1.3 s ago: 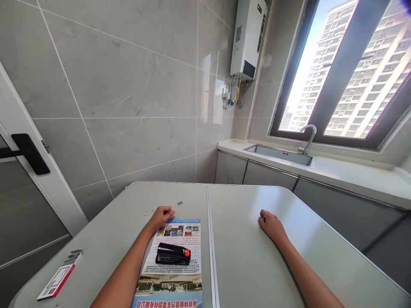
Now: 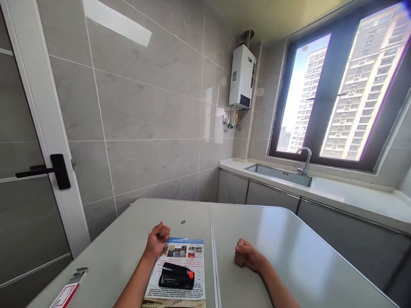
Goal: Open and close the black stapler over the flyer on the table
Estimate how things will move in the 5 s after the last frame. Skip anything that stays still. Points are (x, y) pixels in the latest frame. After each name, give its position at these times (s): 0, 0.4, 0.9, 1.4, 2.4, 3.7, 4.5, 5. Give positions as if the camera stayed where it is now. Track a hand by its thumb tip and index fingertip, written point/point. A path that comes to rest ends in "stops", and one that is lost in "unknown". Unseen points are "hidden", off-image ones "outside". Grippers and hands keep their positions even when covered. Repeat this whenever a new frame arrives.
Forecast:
black stapler with orange button: (177, 277) (177, 277) (177, 277) (177, 277) (177, 277) (177, 277) (177, 277) (219, 268)
blue and white printed flyer: (177, 278) (177, 278) (177, 278) (176, 286) (174, 286) (221, 283) (220, 280) (223, 283)
left hand: (164, 222)/(158, 235) (177, 226)/(179, 226) (185, 237)/(187, 239) (185, 233)/(184, 239) (183, 233)/(180, 239) (221, 235)/(222, 237) (205, 256)/(209, 246) (204, 255)/(209, 244)
right hand: (237, 248)/(244, 250) (235, 248)/(244, 251) (214, 284)/(223, 294) outside outside outside (254, 305)/(246, 307) (222, 276)/(215, 262)

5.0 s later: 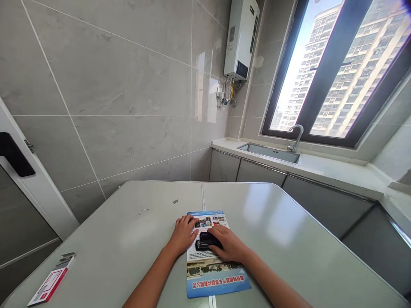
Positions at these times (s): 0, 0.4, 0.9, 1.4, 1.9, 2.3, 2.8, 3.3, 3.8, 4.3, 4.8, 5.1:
black stapler with orange button: (209, 241) (212, 241) (211, 241) (212, 233) (212, 232) (211, 231) (211, 232) (209, 230) (208, 226) (208, 225) (210, 233) (211, 237)
small strip of staples: hidden hidden hidden hidden hidden hidden hidden hidden hidden (192, 222) (181, 212) (192, 216)
left hand: (196, 230)/(200, 220) (196, 230)/(201, 217) (197, 226)/(197, 225) (197, 225)/(199, 226) (195, 244)/(199, 234) (197, 244)/(199, 234) (198, 245)/(198, 225) (197, 246)/(198, 228) (194, 223)/(201, 220) (196, 225)/(200, 221) (187, 210)/(189, 208) (193, 215)/(198, 216)
right hand: (212, 248)/(206, 237) (221, 249)/(218, 236) (219, 250)/(215, 235) (216, 238)/(215, 230) (220, 243)/(229, 234) (221, 240)/(224, 231) (221, 237)/(223, 231) (215, 239)/(211, 223) (217, 233)/(208, 230) (216, 234)/(206, 232) unknown

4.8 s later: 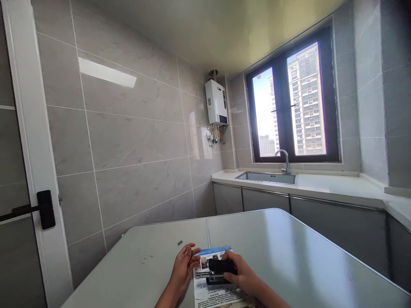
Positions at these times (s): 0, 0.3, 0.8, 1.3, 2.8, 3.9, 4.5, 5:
black stapler with orange button: (219, 273) (221, 280) (218, 277) (218, 279) stops
small strip of staples: (180, 243) (180, 243) (180, 243) (180, 243) hidden (198, 261) (206, 272) hidden
small strip of staples: (186, 251) (197, 253) hidden hidden (244, 243) stops
left hand: (192, 246)/(194, 246) (198, 251)/(204, 254) (207, 268)/(213, 280) (213, 280)/(208, 288) (182, 249)/(184, 245) (200, 270)/(202, 264) (206, 275)/(207, 275) (209, 285)/(208, 284)

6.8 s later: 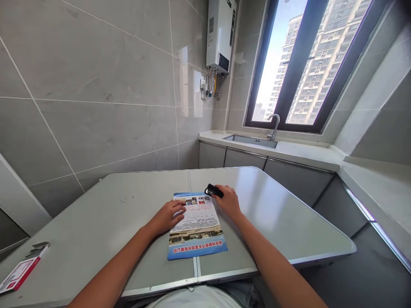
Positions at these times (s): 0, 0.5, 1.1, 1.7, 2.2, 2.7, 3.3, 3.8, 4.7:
black stapler with orange button: (215, 192) (221, 196) (221, 199) (220, 202) (220, 204) (219, 202) (218, 203) (218, 204) (222, 203)
left hand: (185, 215)/(187, 211) (186, 217)/(190, 207) (186, 218)/(190, 209) (186, 222)/(189, 213) (186, 224)/(189, 215) (186, 228)/(189, 218) stops
right hand: (214, 193)/(214, 187) (221, 201)/(218, 193) (217, 204)/(213, 198) (214, 212)/(212, 204) (214, 211)/(212, 205) (214, 204)/(208, 201) (213, 206)/(207, 202) (213, 206)/(207, 203) (221, 210)/(219, 204)

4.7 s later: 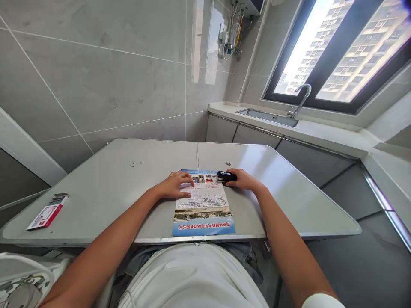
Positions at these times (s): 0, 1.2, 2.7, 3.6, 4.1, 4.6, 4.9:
black stapler with orange button: (227, 177) (203, 193) (232, 191) stops
blue and white printed flyer: (202, 201) (209, 205) (236, 200) stops
left hand: (191, 196)/(193, 187) (178, 172)/(178, 176) (178, 174)/(178, 178) (179, 174)/(179, 178) (204, 164)/(204, 166) (227, 167)/(231, 168) (212, 157)/(216, 158)
right hand: (227, 183)/(225, 178) (204, 201)/(205, 194) (248, 170)/(251, 176) stops

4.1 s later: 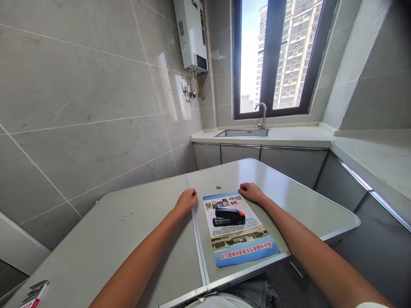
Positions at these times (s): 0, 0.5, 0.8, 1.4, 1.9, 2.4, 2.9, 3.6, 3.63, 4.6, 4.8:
black stapler with orange button: (229, 216) (229, 216) (229, 216) (229, 216) (228, 216) (224, 222) (191, 245) (157, 243) (158, 241) (165, 235) (165, 235)
blue and white printed flyer: (234, 227) (234, 227) (234, 227) (234, 227) (236, 226) (228, 228) (190, 241) (157, 247) (157, 247) (160, 246) (160, 245)
left hand: (195, 196)/(197, 199) (219, 193)/(224, 192) (202, 187)/(206, 187) (162, 195)/(165, 191) (205, 201)/(203, 201) (199, 203)/(198, 205) (169, 209)/(168, 212) (150, 217)/(154, 211) stops
right hand: (240, 190)/(243, 194) (240, 190)/(244, 193) (240, 190)/(243, 193) (229, 196)/(236, 200) (236, 225)/(220, 210) (229, 227)/(218, 220) (196, 251)/(184, 243) (159, 250)/(153, 238) (160, 248)/(154, 236) (169, 242)/(169, 234) (169, 242)/(168, 233)

